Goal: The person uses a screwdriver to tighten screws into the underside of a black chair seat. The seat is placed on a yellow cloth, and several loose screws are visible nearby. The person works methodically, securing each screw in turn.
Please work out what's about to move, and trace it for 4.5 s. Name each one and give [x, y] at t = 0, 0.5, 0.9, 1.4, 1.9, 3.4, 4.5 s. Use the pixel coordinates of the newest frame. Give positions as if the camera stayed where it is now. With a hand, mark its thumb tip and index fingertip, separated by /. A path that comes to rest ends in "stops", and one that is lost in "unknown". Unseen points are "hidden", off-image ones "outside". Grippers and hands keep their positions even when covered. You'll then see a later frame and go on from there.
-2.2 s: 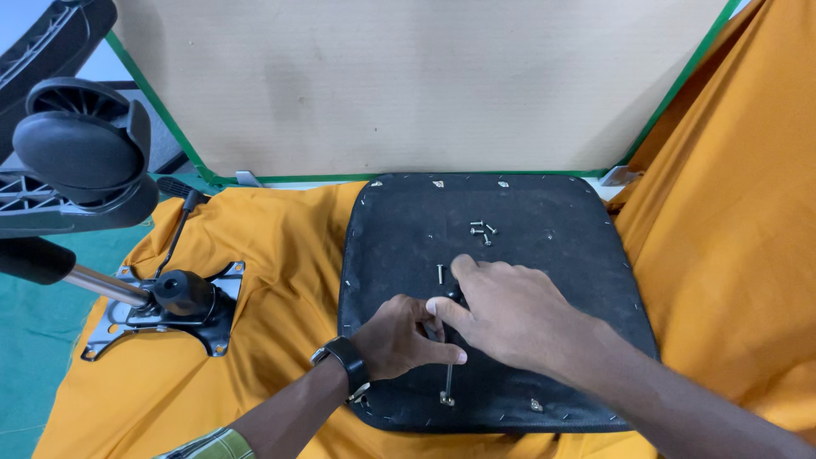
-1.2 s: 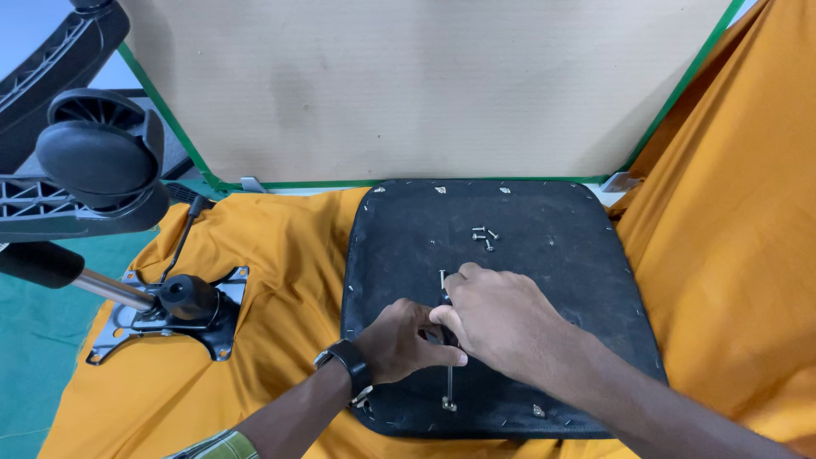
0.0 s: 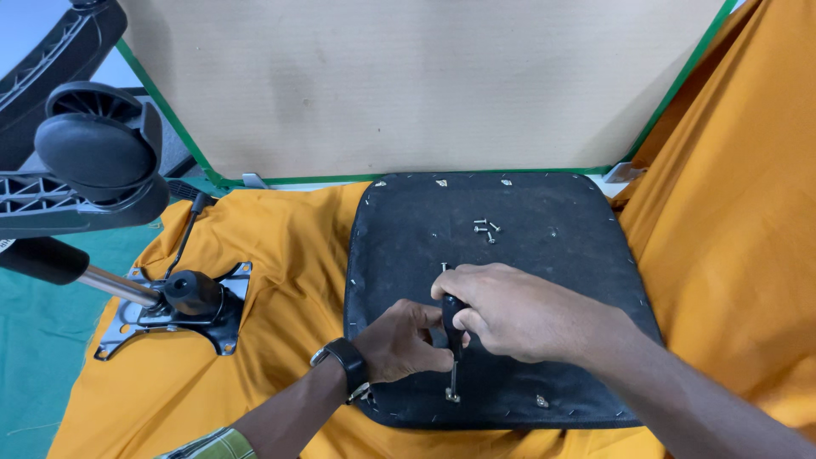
black-handled screwdriver: [454, 335] [453, 355] [456, 357] [471, 323] [469, 322] [472, 356] [446, 358]
left hand: [451, 360]/[462, 349] [466, 362]/[461, 348] [464, 366]/[450, 355] [452, 397]/[450, 391] [450, 400]/[446, 405] [444, 400]/[443, 381] [447, 404]/[434, 391]
right hand: [447, 324]/[436, 299] [444, 329]/[468, 306] [436, 318]/[481, 330] [458, 286]/[503, 295] [455, 293]/[494, 294] [469, 327]/[490, 315] [438, 347]/[447, 317]

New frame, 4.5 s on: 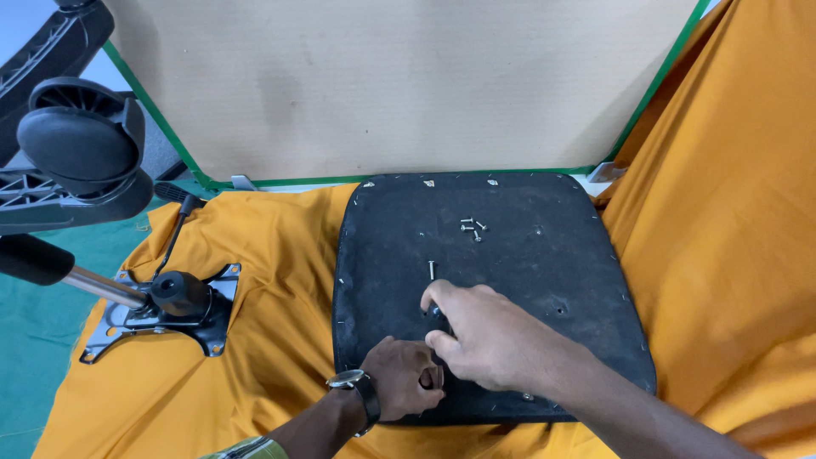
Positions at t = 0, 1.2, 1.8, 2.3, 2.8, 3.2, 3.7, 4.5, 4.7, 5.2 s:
left hand: [439, 396]/[427, 384] [445, 395]/[431, 386] [440, 393]/[433, 384] [436, 393]/[426, 389] [443, 400]/[433, 393] [438, 396]/[436, 385] [441, 399]/[443, 388] [442, 397]/[437, 389] [439, 399]/[431, 391] [434, 396]/[429, 393]
right hand: [430, 338]/[438, 309] [420, 346]/[450, 317] [444, 346]/[420, 320] [412, 327]/[466, 314] [452, 360]/[408, 328] [416, 327]/[460, 308] [429, 359]/[402, 320] [451, 338]/[424, 305] [448, 336]/[443, 308] [437, 328]/[442, 311]

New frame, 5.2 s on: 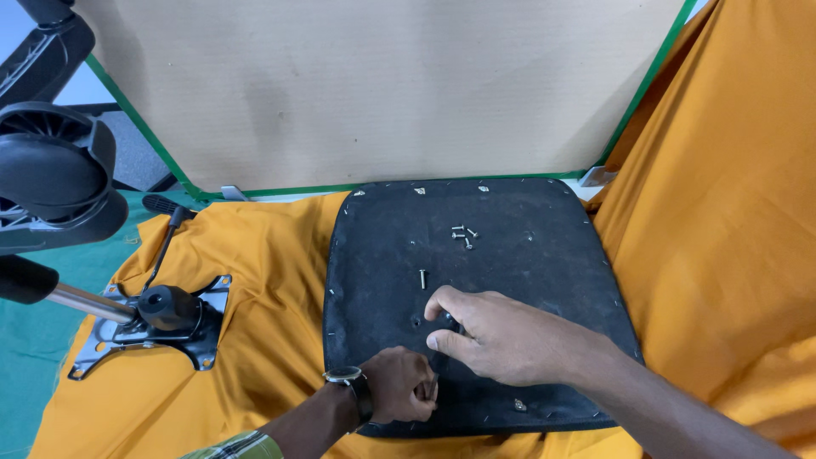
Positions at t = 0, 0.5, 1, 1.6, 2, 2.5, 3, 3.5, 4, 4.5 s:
left hand: [429, 406]/[424, 403] [434, 406]/[425, 402] [436, 402]/[432, 397] [425, 408]/[422, 398] [422, 392]/[423, 375] [444, 385]/[424, 366] [441, 391]/[429, 365] [436, 387]/[427, 378] [448, 389]/[418, 365] [436, 393]/[440, 375]
right hand: [428, 338]/[434, 320] [420, 339]/[424, 312] [422, 339]/[425, 320] [424, 359]/[400, 335] [436, 354]/[390, 326] [425, 328]/[440, 317] [427, 343]/[423, 297] [443, 355]/[415, 326] [425, 350]/[415, 335] [447, 354]/[423, 337]

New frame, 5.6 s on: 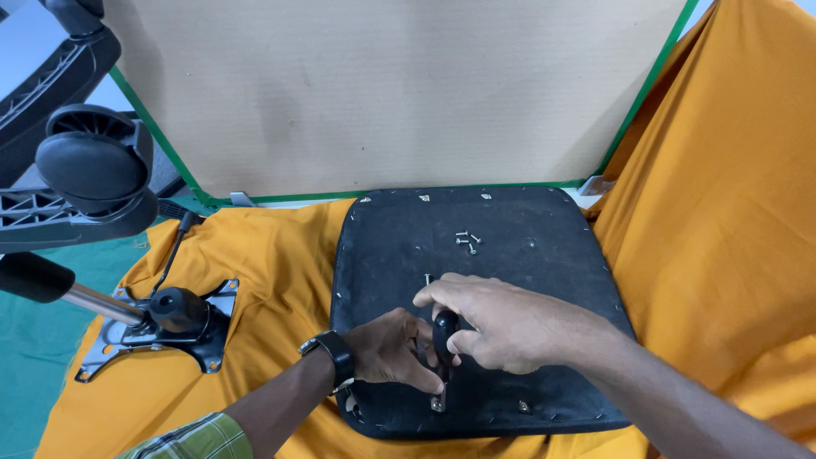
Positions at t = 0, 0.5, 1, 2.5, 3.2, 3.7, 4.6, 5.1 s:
left hand: [439, 391]/[449, 369] [442, 389]/[429, 379] [459, 386]/[439, 357] [437, 390]/[427, 373] [436, 396]/[437, 374] [446, 387]/[435, 370] [462, 387]/[432, 364] [447, 392]/[457, 369]
right hand: [450, 347]/[422, 302] [424, 336]/[439, 307] [411, 328]/[465, 345] [424, 342]/[453, 325] [439, 351]/[449, 353] [411, 319]/[454, 332] [431, 318]/[463, 312] [447, 348]/[420, 333]

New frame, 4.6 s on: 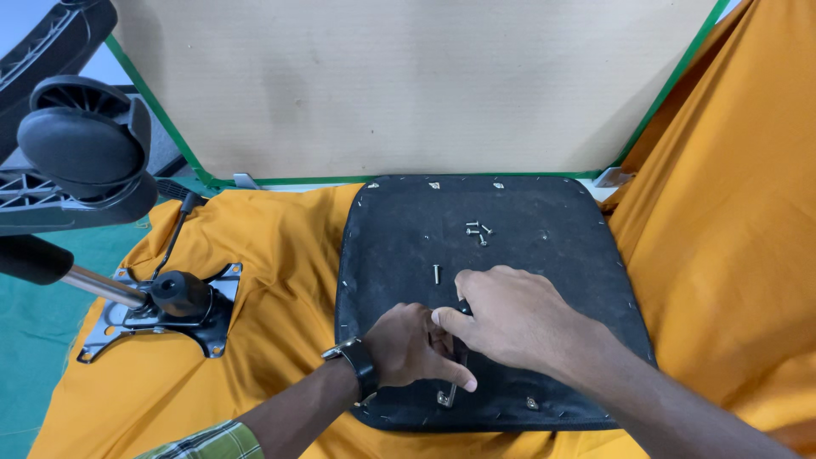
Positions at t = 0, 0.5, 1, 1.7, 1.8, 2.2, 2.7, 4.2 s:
black-handled screwdriver: [459, 348] [445, 346] [463, 352] [470, 335] [471, 335] [460, 346] [451, 345] [445, 368]
left hand: [470, 387]/[439, 361] [456, 393]/[466, 368] [457, 416]/[450, 398] [438, 407]/[439, 403] [436, 407]/[436, 403] [442, 403]/[440, 390] [447, 400]/[435, 392] [442, 402]/[447, 382]
right hand: [441, 317]/[474, 310] [458, 350]/[429, 332] [444, 324]/[471, 330] [454, 306]/[474, 293] [457, 306]/[477, 295] [443, 314]/[472, 316] [433, 313]/[461, 315] [431, 355]/[432, 329]

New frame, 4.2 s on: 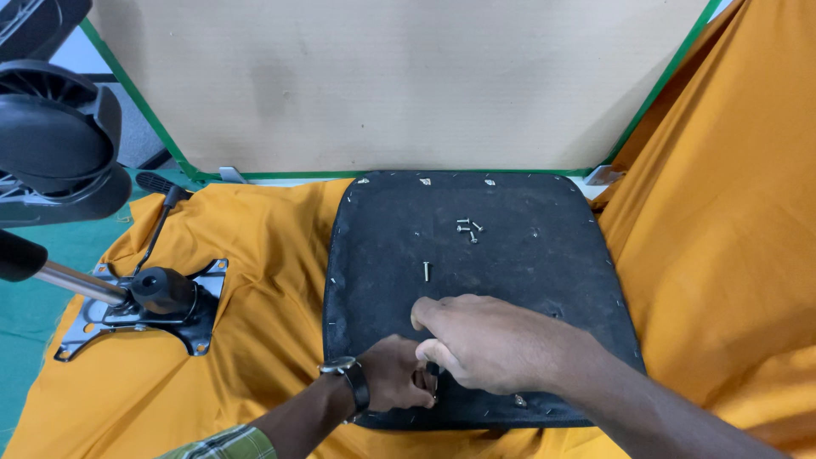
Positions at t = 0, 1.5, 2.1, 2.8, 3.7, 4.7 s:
black-handled screwdriver: [435, 367] [446, 352] [442, 350] [440, 355] [432, 349] [431, 351]
left hand: [433, 400]/[438, 380] [449, 373]/[422, 350] [434, 370]/[428, 347] [430, 379]/[428, 366] [448, 374]/[437, 351] [431, 380]/[408, 365]
right hand: [421, 355]/[422, 328] [426, 314]/[476, 329] [429, 320]/[464, 325] [468, 361]/[428, 352] [396, 339]/[445, 347] [449, 351]/[401, 339]

